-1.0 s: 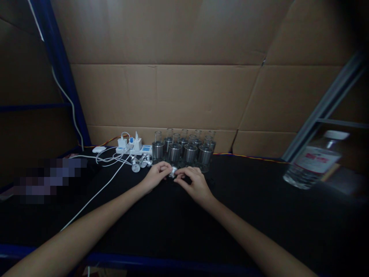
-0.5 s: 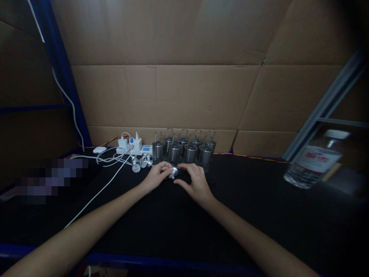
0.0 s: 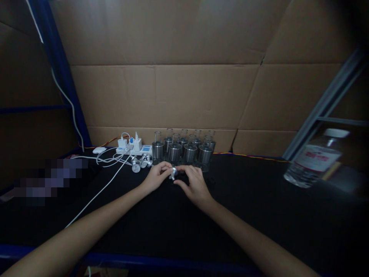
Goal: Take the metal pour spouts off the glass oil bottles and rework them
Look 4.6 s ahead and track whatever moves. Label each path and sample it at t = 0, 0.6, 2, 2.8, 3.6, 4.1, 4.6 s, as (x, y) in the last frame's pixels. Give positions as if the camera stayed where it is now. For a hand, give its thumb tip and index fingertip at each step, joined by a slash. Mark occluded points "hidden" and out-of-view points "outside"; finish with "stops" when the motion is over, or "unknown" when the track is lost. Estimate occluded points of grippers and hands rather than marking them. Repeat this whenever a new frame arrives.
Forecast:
metal pour spout: (173, 173) (173, 173) (167, 165) (166, 165) (168, 175) (170, 173) (175, 178)
left hand: (174, 170)/(173, 170) (173, 169)/(173, 170) (168, 167)/(165, 169) (170, 167)/(167, 162) (174, 174)/(173, 175) (172, 176)/(176, 172) (179, 180)/(181, 179)
right hand: (176, 181)/(176, 171) (176, 179)/(181, 178) (176, 186)/(175, 187) (176, 189)/(171, 189) (178, 176)/(178, 173) (180, 175)/(178, 173) (184, 170)/(182, 168)

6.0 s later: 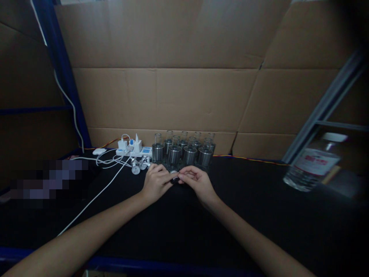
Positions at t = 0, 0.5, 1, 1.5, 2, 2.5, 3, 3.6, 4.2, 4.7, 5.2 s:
metal pour spout: (174, 174) (173, 174) (174, 172) (176, 171) (176, 170) (176, 169) stops

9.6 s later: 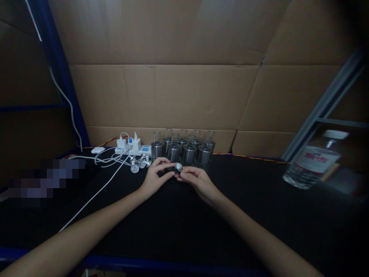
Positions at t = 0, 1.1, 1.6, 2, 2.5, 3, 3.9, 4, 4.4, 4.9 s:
metal pour spout: (178, 168) (171, 176) stops
right hand: (181, 174)/(181, 175) (181, 172)/(181, 177) (179, 175)/(180, 179) (178, 175)/(178, 180) (177, 176)/(177, 181) (176, 178)/(177, 180) (175, 182)/(174, 171) stops

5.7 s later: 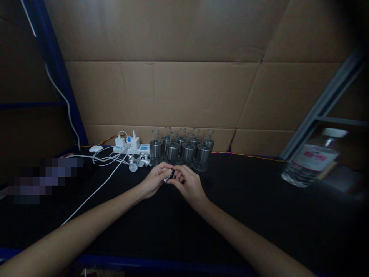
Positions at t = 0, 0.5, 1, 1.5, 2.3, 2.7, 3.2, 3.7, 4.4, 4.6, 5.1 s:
metal pour spout: (168, 176) (171, 170) (169, 170) (170, 171) (170, 165) (173, 169) (173, 173) (173, 175) (174, 176) (175, 177) (177, 176)
black plastic spout cap: hidden hidden hidden hidden (184, 165) (181, 168) (178, 173) (177, 175) (178, 177) stops
left hand: (173, 171)/(174, 169) (174, 172)/(174, 164) (173, 172)/(172, 164) (173, 173)/(172, 167) (168, 166)/(169, 157) (172, 170)/(175, 162) (174, 173)/(178, 165) (175, 175)/(179, 166) (172, 179)/(180, 167) stops
right hand: (169, 179)/(171, 171) (175, 177)/(173, 166) (202, 158)/(200, 157) (183, 181)/(182, 175) (186, 166)/(187, 163) (182, 170)/(181, 165) (183, 175)/(179, 172) (184, 179)/(176, 181) (184, 180)/(176, 179) (182, 181)/(178, 177) (181, 175)/(182, 172)

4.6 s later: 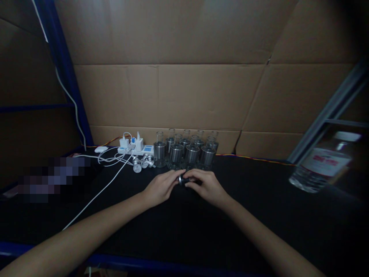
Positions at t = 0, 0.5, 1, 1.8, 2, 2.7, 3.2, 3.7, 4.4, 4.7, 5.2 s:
metal pour spout: (180, 179) (182, 178) (180, 174) (179, 177) (179, 178) (178, 173) (178, 177) (178, 179) (178, 178) (171, 171) (171, 172)
black plastic spout cap: (184, 180) (186, 179) (184, 175) (183, 178) (184, 179) (184, 174) (183, 178) (183, 179) (184, 179) (176, 172) (176, 174)
left hand: (177, 182)/(187, 171) (178, 182)/(187, 169) (180, 182)/(183, 167) (180, 184)/(184, 171) (180, 185)/(184, 171) (180, 180)/(182, 167) (181, 184)/(184, 171) (180, 185)/(185, 172) (181, 184)/(185, 174) (175, 177)/(177, 169) (177, 173)/(177, 168)
right hand: (187, 183)/(183, 179) (186, 178)/(186, 175) (185, 177)/(185, 171) (184, 181)/(184, 176) (183, 181)/(184, 177) (190, 177)/(186, 170) (188, 181)/(183, 177) (184, 181)/(184, 176) (189, 170)/(187, 170) (204, 159)/(204, 148) (206, 159)/(205, 148)

